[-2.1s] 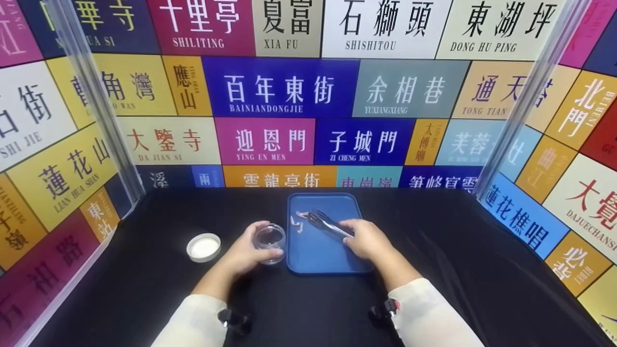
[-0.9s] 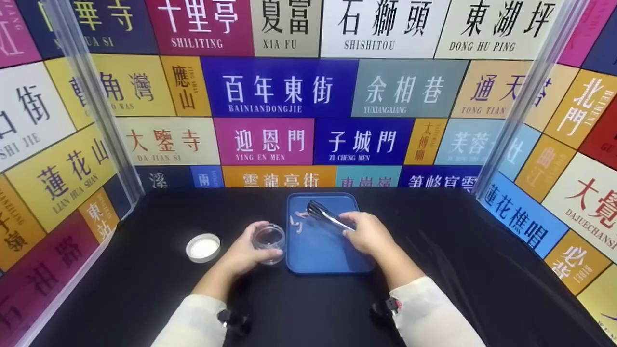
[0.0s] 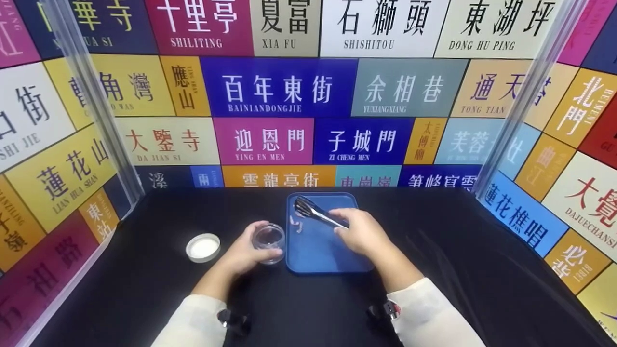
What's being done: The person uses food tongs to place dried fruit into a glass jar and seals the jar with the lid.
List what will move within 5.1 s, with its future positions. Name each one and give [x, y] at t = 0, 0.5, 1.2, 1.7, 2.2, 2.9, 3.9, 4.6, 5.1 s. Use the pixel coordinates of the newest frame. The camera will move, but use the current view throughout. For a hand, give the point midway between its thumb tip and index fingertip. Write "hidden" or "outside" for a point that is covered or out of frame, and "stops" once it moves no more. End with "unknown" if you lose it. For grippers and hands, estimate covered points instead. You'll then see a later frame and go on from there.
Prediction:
metal tongs with black tips: [319, 214] [305, 219] [295, 227] [296, 222] [304, 218] [317, 223] [325, 227] [328, 226] [328, 223]
small dried fruit piece: [294, 206] [276, 213] [266, 225] hidden hidden hidden hidden hidden hidden
right hand: [337, 216] [323, 221] [313, 228] [314, 224] [321, 219] [333, 224] [341, 229] [344, 228] [343, 224]

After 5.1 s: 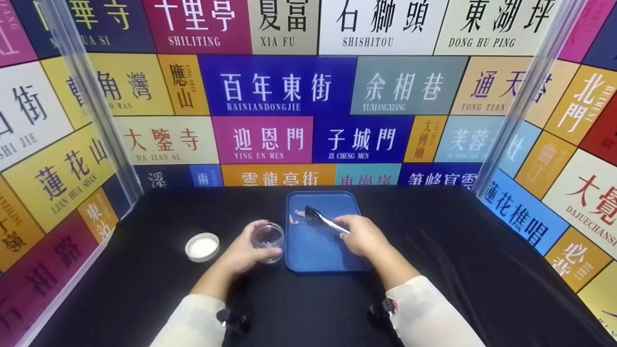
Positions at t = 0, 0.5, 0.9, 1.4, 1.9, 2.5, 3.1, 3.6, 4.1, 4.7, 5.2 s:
metal tongs with black tips: [328, 222] [328, 220] [326, 216] [325, 211] [318, 212] [302, 220] [298, 223] [309, 213] [323, 212] [318, 225] [325, 221]
small dried fruit piece: hidden hidden [299, 207] [296, 200] [288, 201] [266, 212] [269, 223] hidden hidden hidden hidden
right hand: [343, 223] [343, 221] [342, 217] [341, 212] [333, 213] [319, 222] [315, 225] [326, 214] [338, 213] [335, 226] [341, 223]

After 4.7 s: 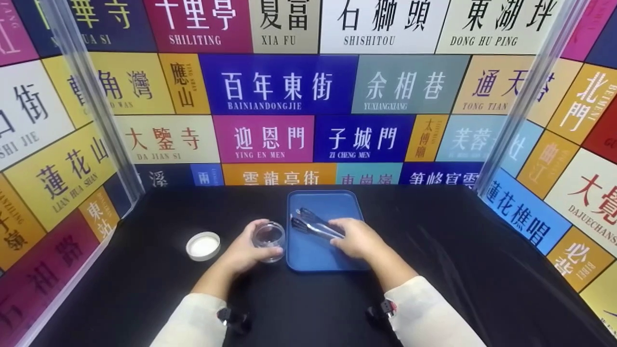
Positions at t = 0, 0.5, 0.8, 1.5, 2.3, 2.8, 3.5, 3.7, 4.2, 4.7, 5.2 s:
metal tongs with black tips: [319, 225] [326, 220] [326, 217] [322, 217] [324, 216] [326, 209] [316, 205] [311, 205] [300, 213] [296, 219] [297, 217]
small dried fruit piece: hidden hidden hidden hidden [301, 209] [300, 199] [287, 195] [281, 196] [265, 206] [261, 213] hidden
right hand: [336, 226] [342, 222] [343, 219] [338, 216] [339, 218] [342, 210] [331, 207] [328, 207] [318, 214] [314, 218] [314, 218]

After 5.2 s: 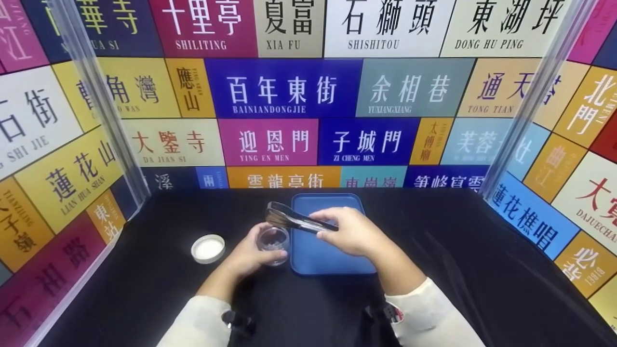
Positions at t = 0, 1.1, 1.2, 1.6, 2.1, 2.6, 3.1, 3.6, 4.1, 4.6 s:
metal tongs with black tips: [301, 221] [322, 214] [322, 218] [322, 226] [323, 227] [325, 226] [325, 219] [325, 214] [318, 213] [304, 218]
small dried fruit piece: [298, 223] [298, 223] hidden hidden hidden hidden [302, 214] [299, 208] [291, 205] [273, 214]
right hand: [318, 221] [338, 217] [338, 220] [338, 228] [340, 228] [341, 226] [342, 220] [341, 215] [334, 214] [323, 220]

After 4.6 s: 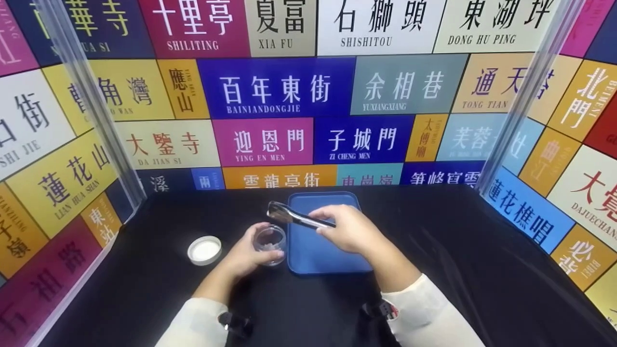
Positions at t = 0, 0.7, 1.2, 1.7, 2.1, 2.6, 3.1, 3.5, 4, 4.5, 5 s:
metal tongs with black tips: [300, 218] [295, 225] [295, 223] [295, 222] [309, 212] [341, 197] [363, 198] [386, 198] [399, 208] [401, 213] [401, 213]
right hand: [319, 219] [314, 226] [314, 226] [315, 223] [326, 212] [356, 199] [377, 201] [398, 201] [413, 209] [415, 216] [415, 217]

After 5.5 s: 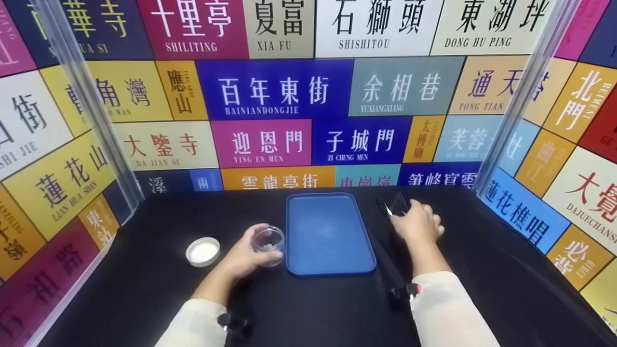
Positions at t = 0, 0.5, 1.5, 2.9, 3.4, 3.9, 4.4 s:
left hand: [281, 235] [281, 235] [275, 224] [245, 215] [220, 220] [217, 238] [219, 238]
right hand: [406, 203] [356, 195] [287, 231] [273, 238] stops

